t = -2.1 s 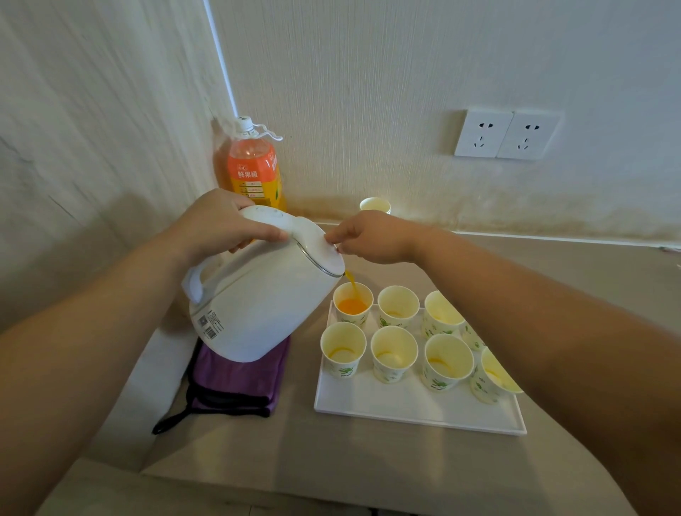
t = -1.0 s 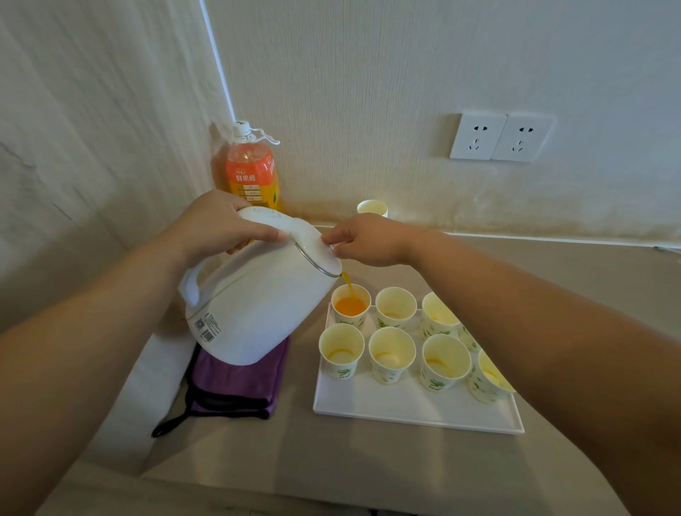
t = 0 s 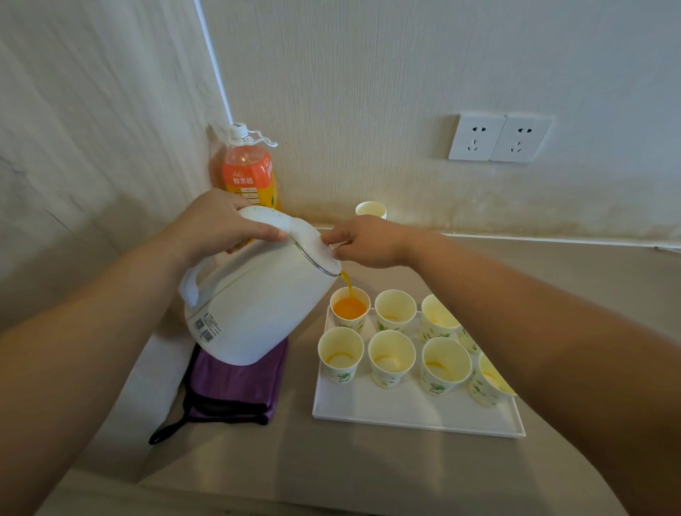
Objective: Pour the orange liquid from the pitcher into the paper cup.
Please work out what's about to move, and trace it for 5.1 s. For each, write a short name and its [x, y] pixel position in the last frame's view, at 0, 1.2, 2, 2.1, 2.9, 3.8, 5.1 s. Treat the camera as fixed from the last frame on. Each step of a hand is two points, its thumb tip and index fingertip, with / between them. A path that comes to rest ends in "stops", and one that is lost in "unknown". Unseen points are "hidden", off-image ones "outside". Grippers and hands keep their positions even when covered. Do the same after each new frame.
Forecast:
white electric kettle: [260, 287] [259, 289] [275, 292] [277, 291] [248, 336] [246, 360] [235, 362]
left hand: [287, 235]/[265, 235] [287, 236]/[260, 238] [281, 247]/[270, 246] [278, 247]/[267, 245] [267, 285]/[250, 280] [275, 300]/[256, 292] [265, 299]/[246, 291]
right hand: [336, 252]/[318, 238] [334, 253]/[316, 243] [343, 258]/[323, 242] [343, 258]/[322, 239] [332, 288]/[306, 267] [332, 313]/[306, 293] [323, 314]/[298, 289]

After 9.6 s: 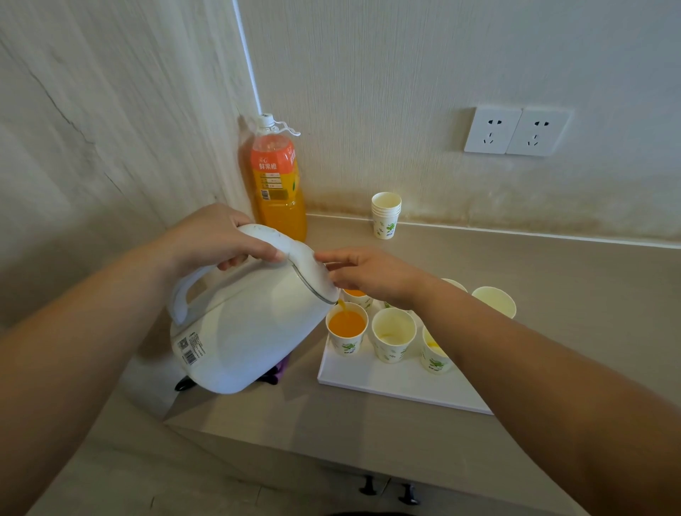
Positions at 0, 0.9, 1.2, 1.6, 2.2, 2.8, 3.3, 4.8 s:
white electric kettle: [252, 311] [260, 320] [263, 318] [277, 288] [323, 247] [330, 246] [331, 249] [325, 251]
left hand: [286, 253]/[270, 248] [283, 277]/[266, 267] [269, 275]/[262, 265] [285, 235]/[263, 235] [347, 195]/[315, 191] [363, 199]/[338, 196] [368, 205]/[344, 203] [365, 206]/[352, 202]
right hand: [330, 276]/[312, 254] [332, 287]/[312, 265] [335, 284]/[314, 263] [349, 244]/[326, 227] [393, 217]/[372, 199] [399, 229]/[382, 209] [399, 234]/[384, 214] [396, 234]/[378, 215]

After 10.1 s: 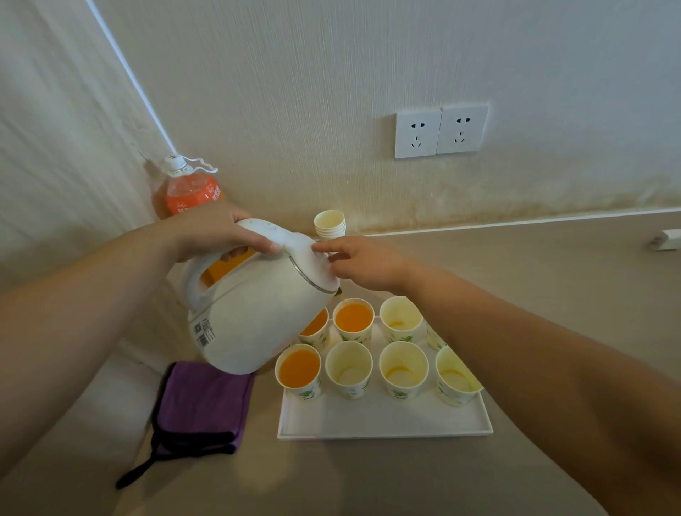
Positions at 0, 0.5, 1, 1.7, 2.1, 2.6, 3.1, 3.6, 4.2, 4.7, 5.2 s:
white electric kettle: [261, 299] [236, 299] [228, 367] [247, 402] [245, 403] [231, 407] [226, 401] [225, 398] [231, 387] stops
left hand: [284, 253]/[253, 251] [238, 250]/[218, 241] [252, 302]/[220, 300] [289, 319]/[257, 325] [289, 319]/[255, 326] [278, 324]/[244, 325] [277, 317]/[241, 318] [278, 315]/[240, 319] [288, 309]/[249, 311] stops
right hand: [332, 265]/[311, 244] [308, 255]/[288, 230] [314, 311]/[290, 291] [331, 335]/[303, 320] [327, 336]/[298, 322] [315, 340]/[288, 325] [311, 335]/[287, 318] [309, 333]/[287, 319] [317, 325]/[294, 310] stops

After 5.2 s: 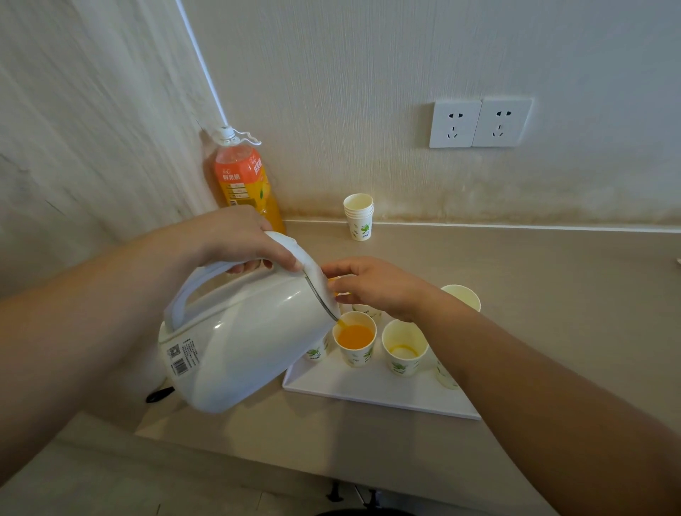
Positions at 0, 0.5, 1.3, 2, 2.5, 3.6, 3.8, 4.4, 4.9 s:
white electric kettle: [247, 325] [246, 324] [245, 318] [246, 320] [249, 327] [273, 268] [321, 227] [401, 216] [462, 214]
left hand: [305, 264]/[272, 264] [306, 265]/[272, 263] [306, 259]/[271, 257] [307, 260]/[271, 259] [308, 265]/[274, 266] [261, 166]/[243, 193] [314, 125]/[304, 146] [448, 210]/[433, 160] [419, 160]/[428, 145]
right hand: [328, 288]/[311, 274] [329, 287]/[310, 274] [329, 282]/[311, 269] [330, 285]/[311, 271] [330, 289]/[311, 278] [291, 187]/[297, 195] [284, 135]/[286, 183] [399, 147]/[404, 168] [463, 155]/[489, 164]

